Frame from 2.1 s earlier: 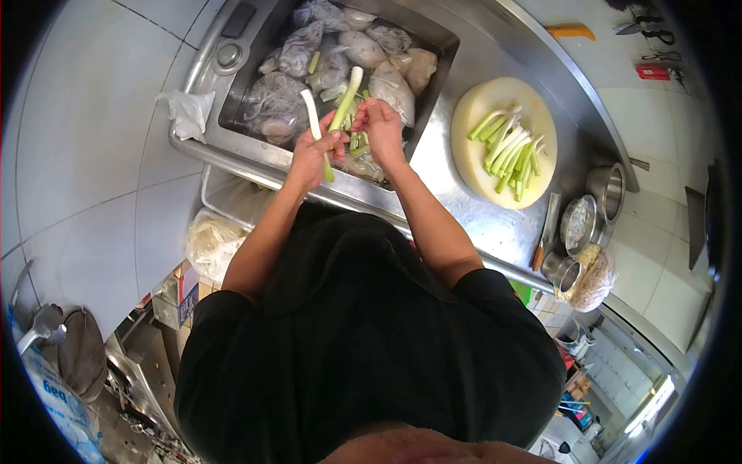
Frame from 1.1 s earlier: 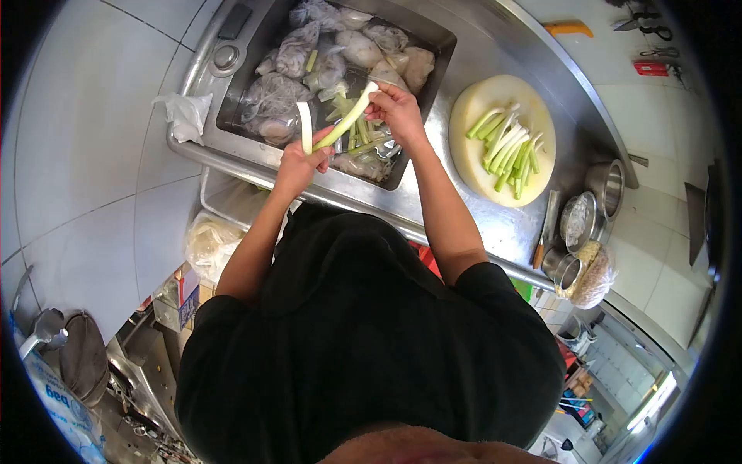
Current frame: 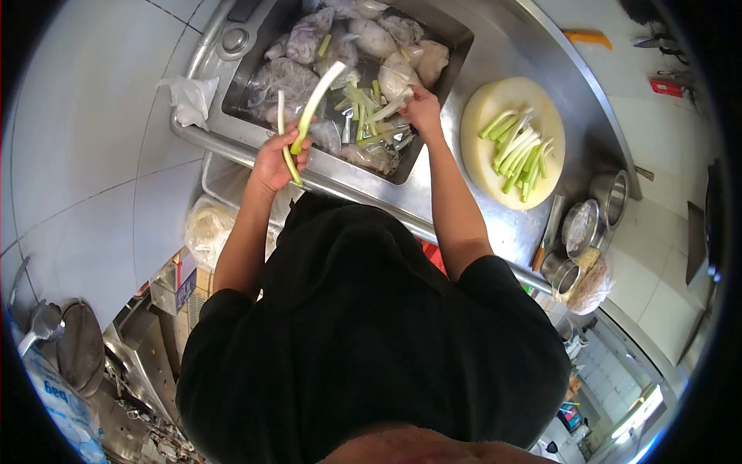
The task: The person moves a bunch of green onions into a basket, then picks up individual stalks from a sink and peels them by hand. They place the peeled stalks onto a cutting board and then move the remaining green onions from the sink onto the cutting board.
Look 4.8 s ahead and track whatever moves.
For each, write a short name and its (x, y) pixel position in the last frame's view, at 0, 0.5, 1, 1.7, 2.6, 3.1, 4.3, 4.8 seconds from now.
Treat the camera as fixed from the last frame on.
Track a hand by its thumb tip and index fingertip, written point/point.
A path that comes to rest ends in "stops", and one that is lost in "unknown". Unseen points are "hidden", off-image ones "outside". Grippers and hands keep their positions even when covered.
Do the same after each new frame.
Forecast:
thin green onion stalk: (283, 137) (437, 118) (538, 155) hidden hidden hidden hidden hidden
thick long green onion stalk: (312, 104) (448, 114) (543, 155) hidden hidden hidden hidden hidden
straight green onion stalk: hidden hidden hidden (345, 129) (293, 101) (331, 101) (305, 82) (307, 77)
slightly curved green onion stalk: hidden hidden hidden (355, 102) (339, 110) (367, 93) (334, 113) (330, 120)
left hand: (295, 131)/(312, 120) (433, 159)/(436, 132) (361, 115)/(348, 113) (340, 132)/(342, 123) (298, 125)/(301, 124) (352, 113)/(351, 112) (313, 107)/(316, 103) (311, 107)/(316, 96)
right hand: (406, 98)/(406, 90) (421, 120)/(415, 116) (532, 148)/(544, 148) (351, 130)/(347, 119) (342, 121)/(348, 117) (358, 104)/(352, 106) (352, 114)/(352, 110) (339, 118)/(337, 115)

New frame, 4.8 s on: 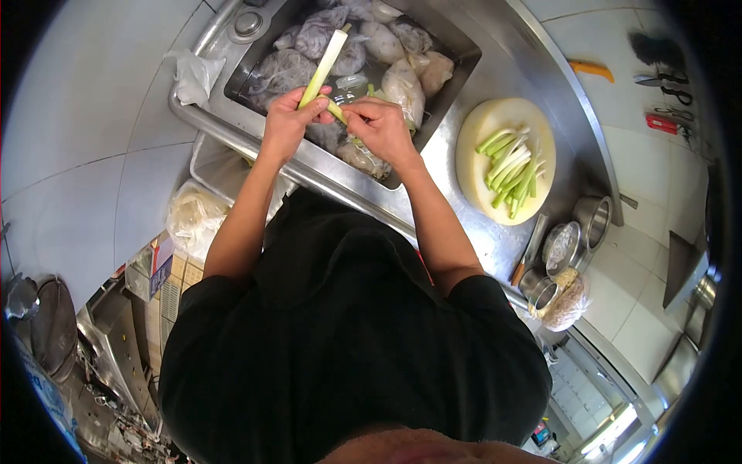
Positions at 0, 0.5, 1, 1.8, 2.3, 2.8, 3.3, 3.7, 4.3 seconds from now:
straight green onion stalk: (323, 70) (321, 78) (309, 71) (278, 83) (303, 96) (296, 102) (266, 104) (312, 85) (505, 158)
slightly curved green onion stalk: (341, 116) (341, 131) (338, 103) (325, 89) (343, 101) (343, 109) (278, 100) (322, 89) (515, 162)
left hand: (323, 100)/(328, 90) (321, 100)/(325, 89) (318, 97)/(319, 92) (295, 101)/(298, 100) (315, 118)/(314, 109) (309, 123)/(314, 121) (279, 122)/(290, 120) (325, 112)/(318, 118) (337, 122)/(332, 116)
right hand: (350, 115)/(348, 112) (343, 114)/(344, 109) (357, 90)/(358, 90) (395, 86)/(400, 82) (373, 96)/(368, 89) (372, 98)/(371, 95) (386, 87)/(387, 82) (344, 106)/(336, 113) (491, 151)/(503, 151)

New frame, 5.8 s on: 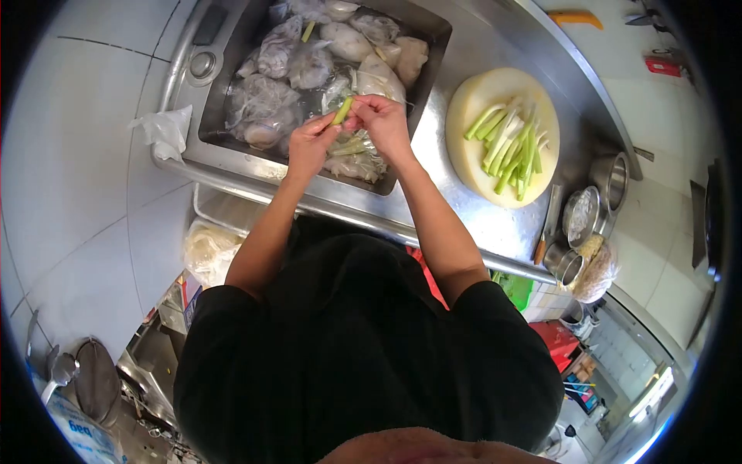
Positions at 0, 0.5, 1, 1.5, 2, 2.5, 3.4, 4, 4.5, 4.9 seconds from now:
short thick green onion piece: (342, 113) (306, 89) (239, 157) (118, 200) (192, 179) (200, 185) (207, 222) (145, 225) (237, 129) (318, 107)
bunch of green onion peelings: (352, 142) (352, 142) (332, 150) (215, 193) hidden hidden hidden hidden hidden hidden
small green onion offcut: (308, 31) (308, 31) (308, 31) (308, 31) (308, 31) (308, 31) (302, 30) (198, 202) hidden hidden
left hand: (339, 128)/(339, 112) (305, 104)/(304, 96) (245, 168)/(244, 160) (128, 204)/(123, 191) (202, 190)/(200, 181) (209, 196)/(208, 189) (215, 229)/(213, 224) (149, 230)/(151, 218) (250, 144)/(246, 129) (323, 132)/(326, 115)
right hand: (356, 101)/(350, 101) (346, 117)/(357, 109) (319, 148)/(325, 139) (210, 200)/(208, 176) (354, 146)/(370, 129) (300, 113)/(301, 106) (293, 56)/(307, 38) (208, 201)/(204, 192) (243, 121)/(243, 121) (342, 107)/(334, 110)

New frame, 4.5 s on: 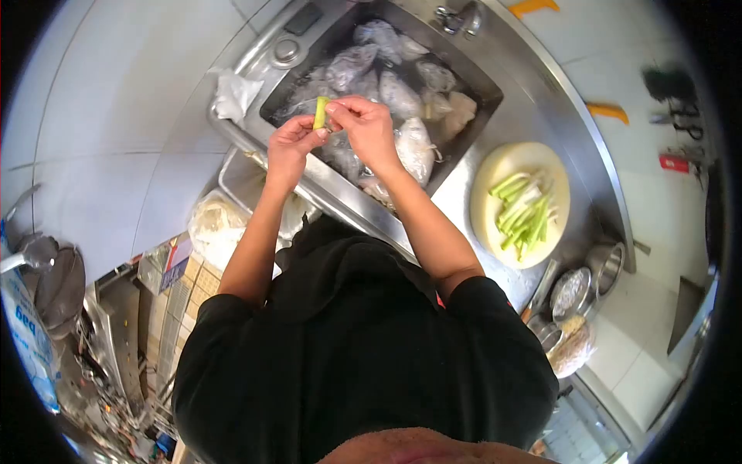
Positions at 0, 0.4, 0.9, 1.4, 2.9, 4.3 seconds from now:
short thick green onion piece: (320, 114) (395, 122) (420, 149) (420, 151) (391, 147) hidden
left hand: (324, 131)/(325, 118) (392, 144)/(397, 131) (409, 165)/(418, 154) (426, 159)/(430, 153) (387, 147)/(400, 139) (374, 144)/(371, 141)
right hand: (331, 109)/(328, 109) (413, 130)/(405, 130) (439, 148)/(429, 147) (431, 155)/(423, 159) (405, 153)/(396, 153) (516, 289)/(515, 287)

